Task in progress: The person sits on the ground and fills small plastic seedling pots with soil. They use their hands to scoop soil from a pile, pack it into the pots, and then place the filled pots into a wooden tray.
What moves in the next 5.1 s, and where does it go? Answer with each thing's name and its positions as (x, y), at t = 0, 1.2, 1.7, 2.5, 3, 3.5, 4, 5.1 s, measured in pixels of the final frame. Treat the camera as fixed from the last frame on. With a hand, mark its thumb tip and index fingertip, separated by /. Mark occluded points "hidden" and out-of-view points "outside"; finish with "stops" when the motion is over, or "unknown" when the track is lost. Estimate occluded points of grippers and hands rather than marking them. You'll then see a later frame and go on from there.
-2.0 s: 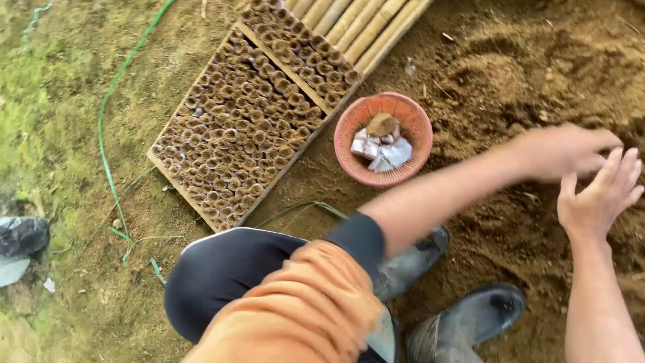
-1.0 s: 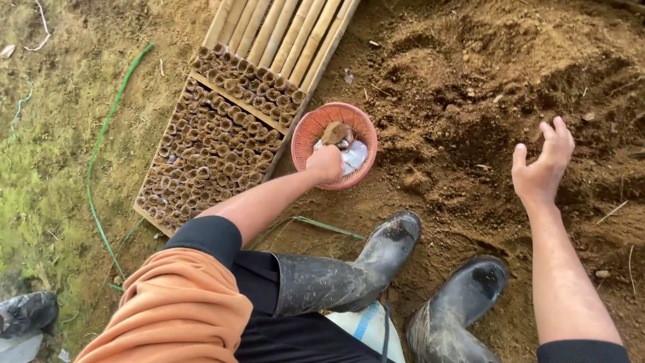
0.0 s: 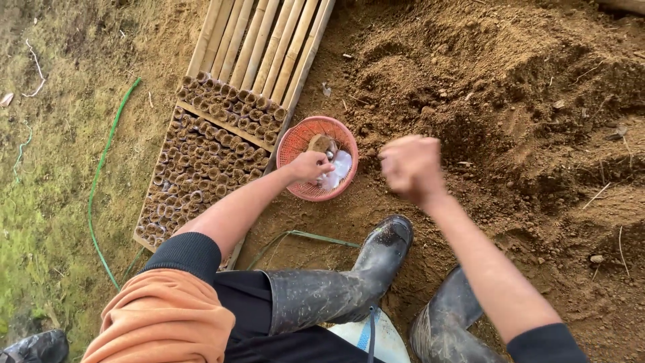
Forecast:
small clear plastic seedling bag: (328, 173) (550, 97) (530, 130) (521, 140) (518, 147) (515, 142) (519, 140) (522, 141)
left hand: (335, 170)/(330, 174) (551, 93)/(556, 95) (518, 135)/(524, 143) (523, 133)/(527, 138) (524, 140)/(523, 142) (529, 135)/(534, 139) (520, 133)/(516, 139) (526, 121)/(525, 144)
right hand: (393, 155)/(392, 150) (541, 108)/(532, 113) (529, 145)/(521, 156) (522, 157)/(514, 166) (528, 141)/(519, 150) (528, 138)/(518, 150) (534, 139)/(525, 152) (539, 139)/(528, 154)

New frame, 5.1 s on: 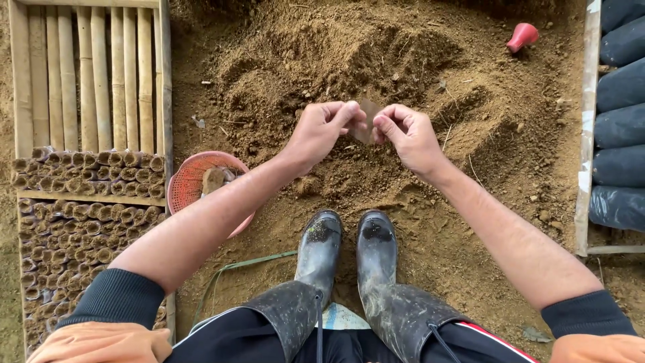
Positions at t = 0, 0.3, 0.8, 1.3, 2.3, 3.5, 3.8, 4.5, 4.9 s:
small clear plastic seedling bag: (365, 121) (368, 120) (369, 125) (371, 115) (372, 126) (365, 114) (363, 108) (366, 120) (375, 112)
left hand: (359, 105)/(367, 123) (369, 122)/(372, 119) (370, 112)/(362, 133) (368, 109)/(369, 113) (363, 119)/(372, 112) (357, 113)/(354, 118) (352, 107)/(352, 109) (358, 118)/(357, 110) (341, 109)/(340, 92)
right hand: (375, 115)/(374, 129) (375, 116)/(374, 130) (371, 120)/(372, 134) (381, 114)/(379, 128) (382, 118)/(379, 130) (379, 116)/(375, 121) (386, 109)/(377, 101) (376, 117)/(371, 123) (397, 104)/(390, 116)

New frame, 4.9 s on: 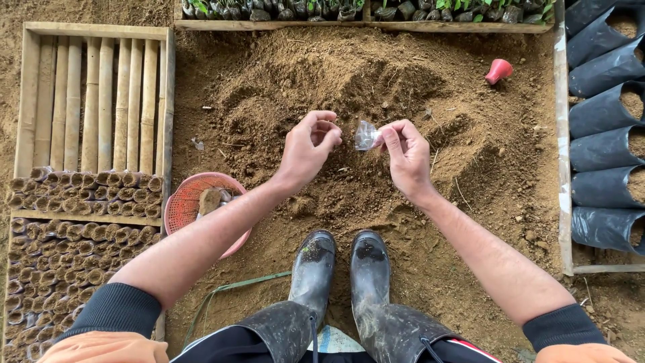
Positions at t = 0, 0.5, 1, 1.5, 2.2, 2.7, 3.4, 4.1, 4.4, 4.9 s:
small clear plastic seedling bag: (366, 136) (358, 142) (369, 144) (358, 141) (362, 151) (317, 128) (287, 137) (301, 153) (302, 158) (302, 160)
left hand: (335, 133)/(334, 118) (355, 126)/(348, 114) (366, 146)/(356, 111) (357, 146)/(352, 116) (357, 147)/(346, 114) (315, 130)/(302, 86) (292, 144)/(296, 115) (303, 158)/(310, 131) (305, 163)/(312, 138) (305, 163)/(311, 137)
right hand: (386, 129)/(380, 139) (373, 138)/(370, 147) (383, 135)/(374, 153) (367, 141)/(363, 140) (330, 179)/(330, 159) (369, 179)/(364, 162) (344, 194)/(335, 193) (362, 156)/(349, 153) (366, 144)/(360, 147) (388, 112)/(394, 125)

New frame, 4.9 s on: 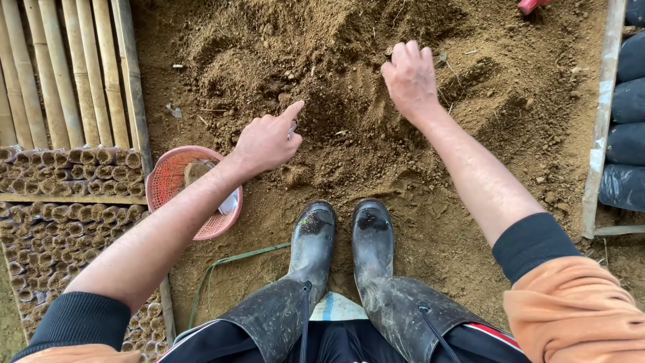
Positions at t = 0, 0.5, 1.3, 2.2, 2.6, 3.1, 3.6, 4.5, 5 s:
small clear plastic seedling bag: (291, 129) (294, 127) (345, 128) (347, 118) (347, 113) (342, 111) stops
left hand: (294, 133)/(300, 99) (298, 129)/(305, 94) (339, 150)/(336, 147) (349, 131)/(349, 127) (345, 132)/(346, 126) (341, 136)/(342, 128) (342, 130)/(343, 121) (340, 130)/(339, 122) (338, 136)/(336, 128)
right hand: (394, 61)/(401, 78) (514, 33)/(513, 10) (359, 90)/(356, 85) (357, 117)/(345, 94) (359, 112)/(336, 90) (365, 110)/(360, 101) (355, 111)/(330, 91) (357, 127)/(328, 98) (370, 121)/(357, 101)

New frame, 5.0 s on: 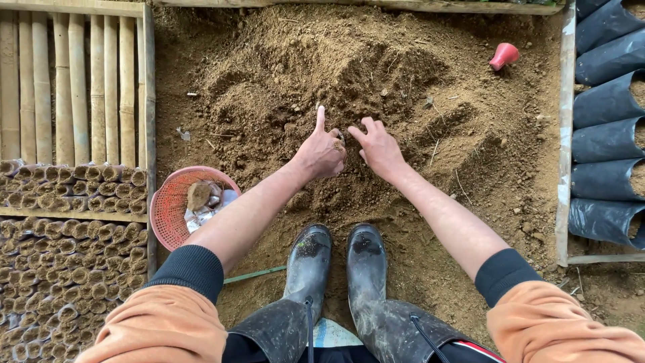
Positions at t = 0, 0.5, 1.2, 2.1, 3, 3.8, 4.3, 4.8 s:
right hand: (365, 151)/(354, 132) (351, 148)/(337, 124) (366, 148)/(358, 138) (364, 131)/(351, 122) (445, 72)/(492, 64) (350, 125)/(349, 118) (374, 130)/(372, 132) (376, 126)/(379, 126)

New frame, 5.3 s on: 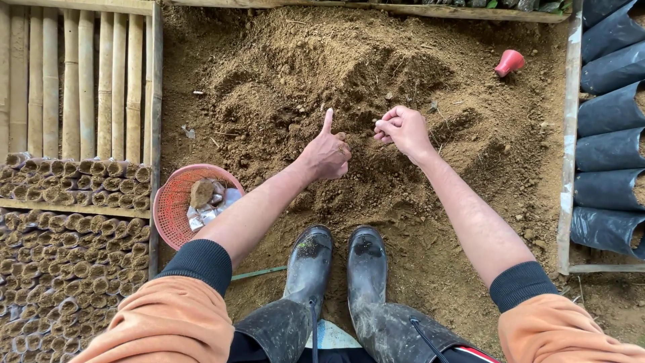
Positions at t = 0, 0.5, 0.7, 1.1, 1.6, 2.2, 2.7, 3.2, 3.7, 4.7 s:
right hand: (378, 123)/(382, 121) (366, 129)/(371, 125) (364, 131)/(368, 129) (376, 120)/(376, 127) (373, 119)/(380, 133) (361, 154)/(356, 138) (348, 137)/(345, 121) (370, 135)/(364, 128) (373, 126)/(371, 131) (361, 134)/(358, 130)

